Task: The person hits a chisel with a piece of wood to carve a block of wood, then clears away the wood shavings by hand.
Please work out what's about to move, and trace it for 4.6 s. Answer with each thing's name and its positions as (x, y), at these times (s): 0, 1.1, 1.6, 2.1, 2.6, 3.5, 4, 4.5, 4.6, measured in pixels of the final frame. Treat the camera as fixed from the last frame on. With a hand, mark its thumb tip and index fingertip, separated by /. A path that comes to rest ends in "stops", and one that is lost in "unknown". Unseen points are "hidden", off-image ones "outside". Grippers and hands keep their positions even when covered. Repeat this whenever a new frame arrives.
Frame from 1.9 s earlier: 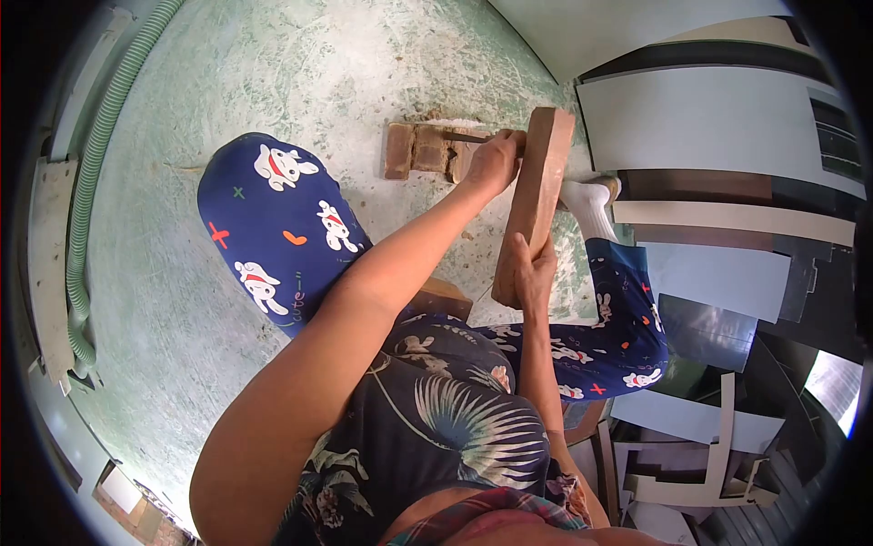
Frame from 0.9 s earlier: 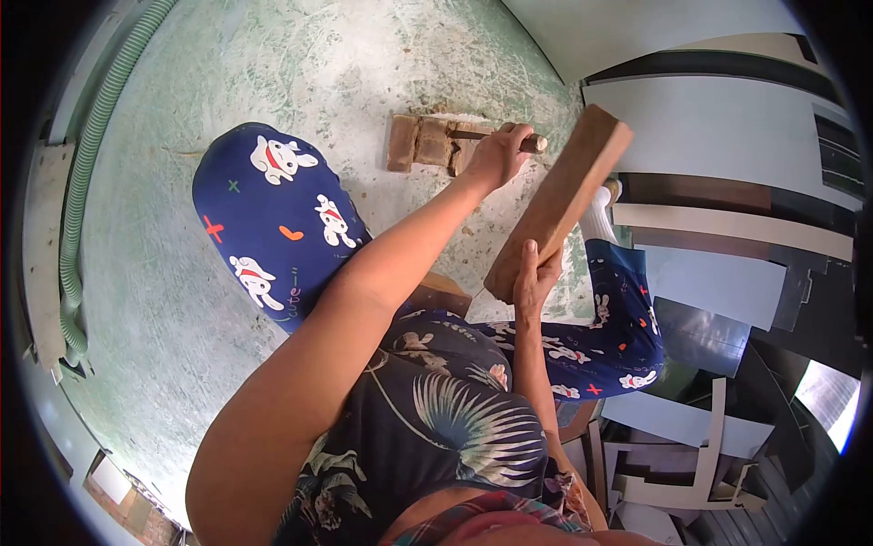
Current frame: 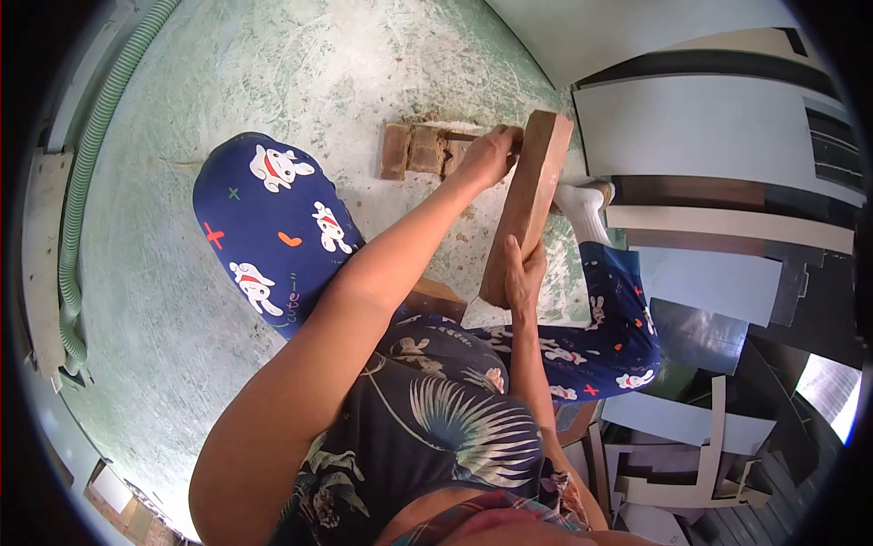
long wooden beam mallet: (528, 206) (546, 200) (526, 200) (532, 209) (531, 211) (522, 207) (556, 209) (563, 202) (560, 200)
right hand: (512, 235)/(524, 224) (519, 238)/(534, 225) (507, 235)/(518, 223) (512, 242)/(522, 233) (511, 242)/(520, 233) (508, 234)/(519, 225) (531, 241)/(542, 230) stops

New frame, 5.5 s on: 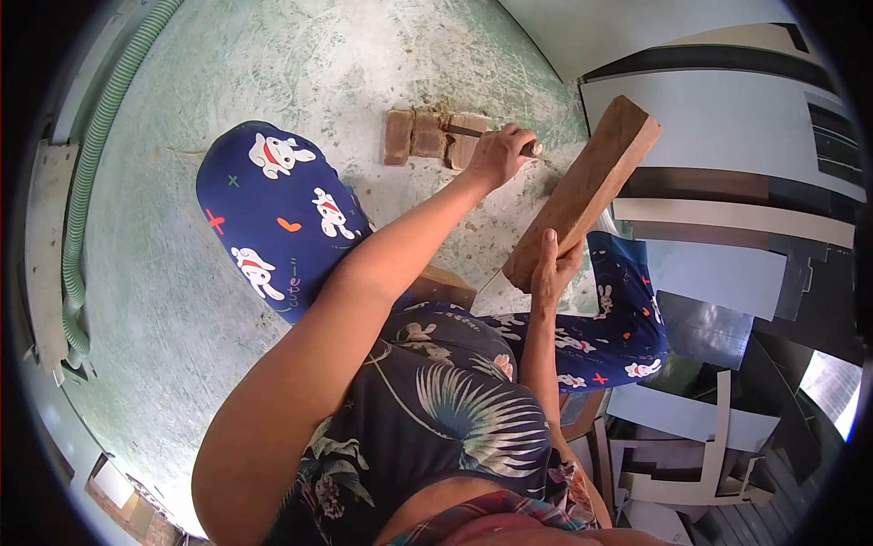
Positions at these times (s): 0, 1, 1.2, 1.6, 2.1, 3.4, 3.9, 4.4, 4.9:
chisel with wooden handle: (492, 138) (493, 138) (492, 140) (491, 139) (495, 133) (491, 122) (490, 126) (456, 77) (444, 78)
long wooden beam mallet: (584, 192) (538, 198) (552, 198) (534, 201) (558, 187) (557, 186) (530, 198) (551, 184) (556, 188)
left hand: (528, 159)/(532, 137) (525, 157)/(528, 137) (525, 162)/(529, 144) (523, 155)/(527, 140) (530, 153)/(535, 131) (523, 142)/(530, 119) (517, 139)/(523, 123) (482, 73)/(460, 64) (468, 70)/(446, 64)
right hand: (550, 229)/(565, 218) (521, 226)/(530, 218) (531, 229)/(542, 219) (522, 229)/(534, 219) (534, 221)/(546, 211) (528, 222)/(544, 210) (515, 224)/(528, 212) (534, 213)/(541, 204) (539, 216)/(547, 205)

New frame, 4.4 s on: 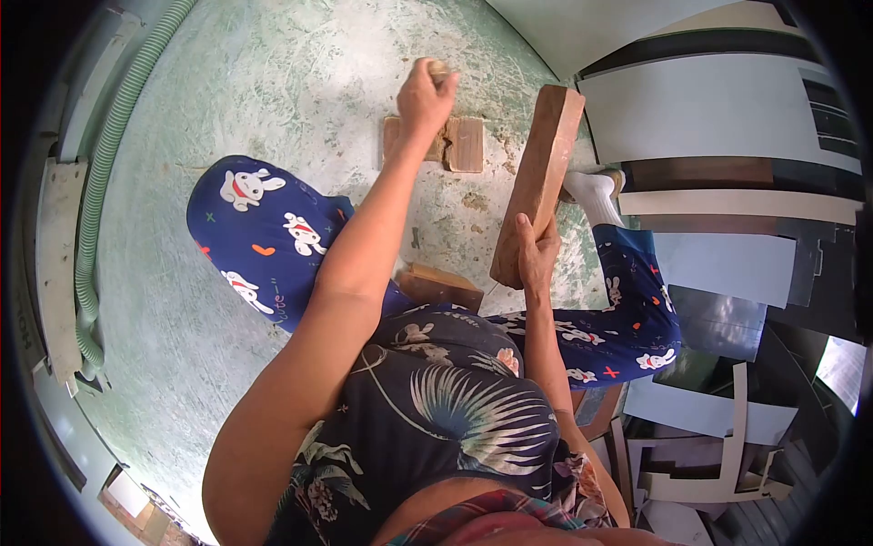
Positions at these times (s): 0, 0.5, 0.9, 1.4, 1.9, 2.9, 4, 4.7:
chisel with wooden handle: (432, 82) (422, 84) (423, 85) (412, 81) (418, 89) (423, 96) (375, 119) (415, 126)
long wooden beam mallet: (539, 184) (545, 188) (541, 187) (542, 188) (542, 187) (525, 192) (505, 195) (500, 203)
left hand: (458, 75)/(436, 68) (445, 74)/(423, 70) (445, 75)/(424, 73) (430, 68)/(413, 65) (438, 76)/(424, 74) (445, 88)/(423, 83) (392, 98)/(375, 99) (427, 124)/(424, 119)
right hand: (522, 215)/(532, 205) (527, 219)/(538, 206) (525, 219)/(534, 208) (526, 220)/(537, 208) (526, 220)/(538, 207) (515, 223)/(527, 208) (491, 230)/(506, 208) (492, 213)/(497, 211)

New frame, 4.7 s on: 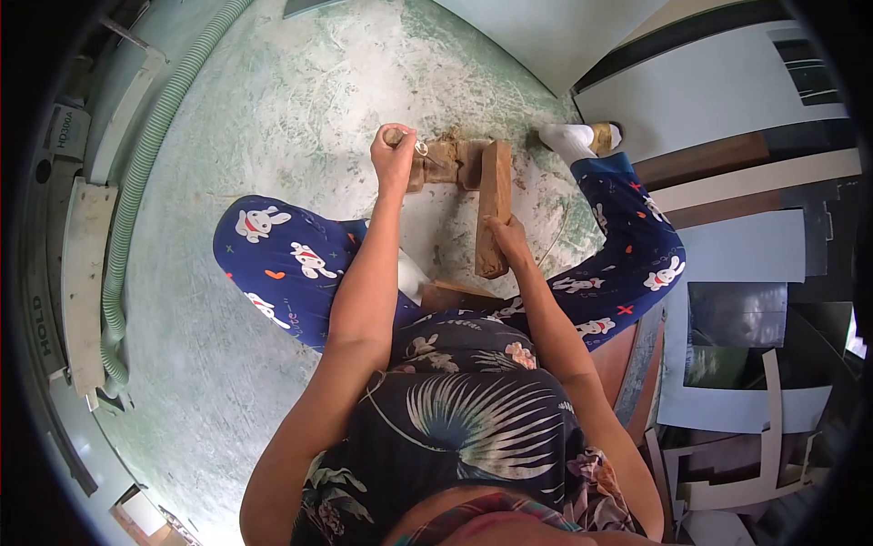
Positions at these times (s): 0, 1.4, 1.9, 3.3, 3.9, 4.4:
chisel with wooden handle: (400, 141) (417, 137) (416, 135) (407, 137) (408, 139) (412, 151)
long wooden beam mallet: (494, 207) (500, 213) (502, 213) (407, 131) (422, 107) (392, 140)
left hand: (411, 138)/(407, 133) (428, 132)/(422, 126) (437, 137)/(426, 130) (418, 134)/(413, 124) (426, 136)/(413, 132) (423, 140)/(413, 140)
right hand: (486, 217)/(492, 216) (492, 231)/(501, 223) (496, 234)/(507, 218) (442, 169)/(441, 122) (448, 149)/(451, 100) (430, 162)/(415, 120)

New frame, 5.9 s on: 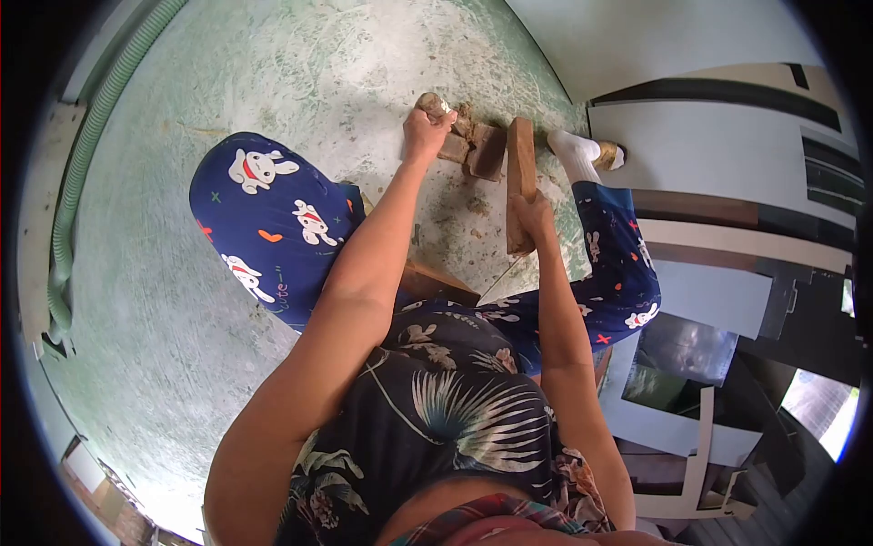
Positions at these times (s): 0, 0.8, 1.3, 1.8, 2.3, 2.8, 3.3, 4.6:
chisel with wooden handle: (435, 112) (436, 111) (432, 114) (435, 108) (457, 113) (457, 116) (461, 122) (482, 145)
long wooden beam mallet: (521, 184) (522, 141) (452, 99) (517, 128) (515, 202) (508, 202) (507, 204) (510, 211)
left hand: (454, 114)/(441, 114) (454, 116)/(441, 114) (451, 120)/(445, 112) (454, 111)/(440, 110) (476, 118)/(460, 116) (476, 121)/(452, 126) (480, 127)/(467, 110) (500, 156)/(497, 131)
right hand: (513, 195)/(525, 190) (520, 175)/(538, 148) (491, 153)/(491, 107) (522, 161)/(536, 137) (510, 215)/(520, 210) (503, 215)/(512, 210) (501, 221)/(516, 211) (501, 225)/(515, 217)

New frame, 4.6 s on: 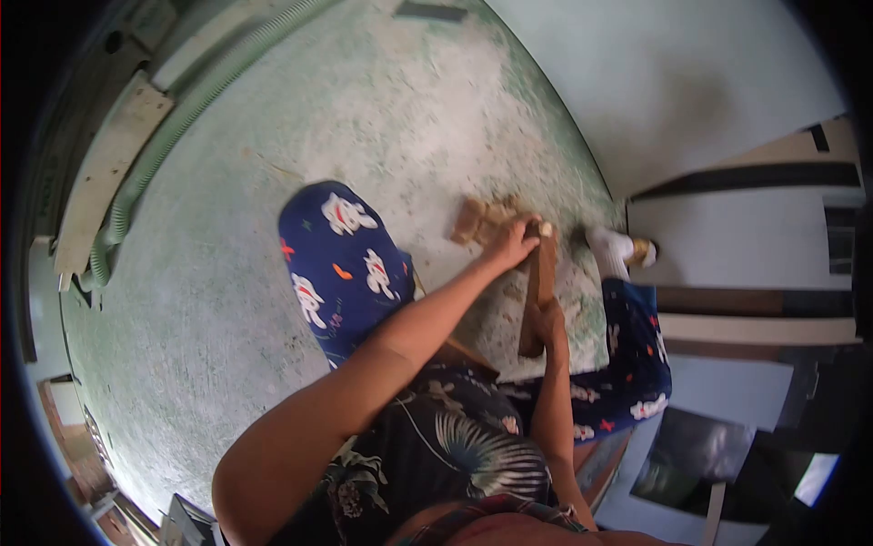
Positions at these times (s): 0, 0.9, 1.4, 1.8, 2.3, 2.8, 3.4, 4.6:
chisel with wooden handle: (521, 228) (543, 248) (538, 247) (539, 245) (538, 233) (538, 244) (530, 250) (532, 230)
long wooden beam mallet: (539, 291) (540, 288) (540, 291) (539, 292) (577, 273) (595, 289) (567, 296) (595, 290)
left hand: (536, 240)/(536, 217) (554, 267)/(565, 246) (552, 266)/(562, 242) (552, 261)/(559, 240) (548, 247)/(554, 225) (552, 259)/(559, 239) (549, 268)/(558, 250) (549, 246)/(553, 226)
right hand: (529, 302)/(543, 297) (533, 294)/(547, 289) (530, 298)/(545, 291) (527, 302)/(545, 297) (555, 295)/(570, 286) (560, 315)/(579, 306) (541, 321)/(555, 312) (547, 320)/(567, 311)

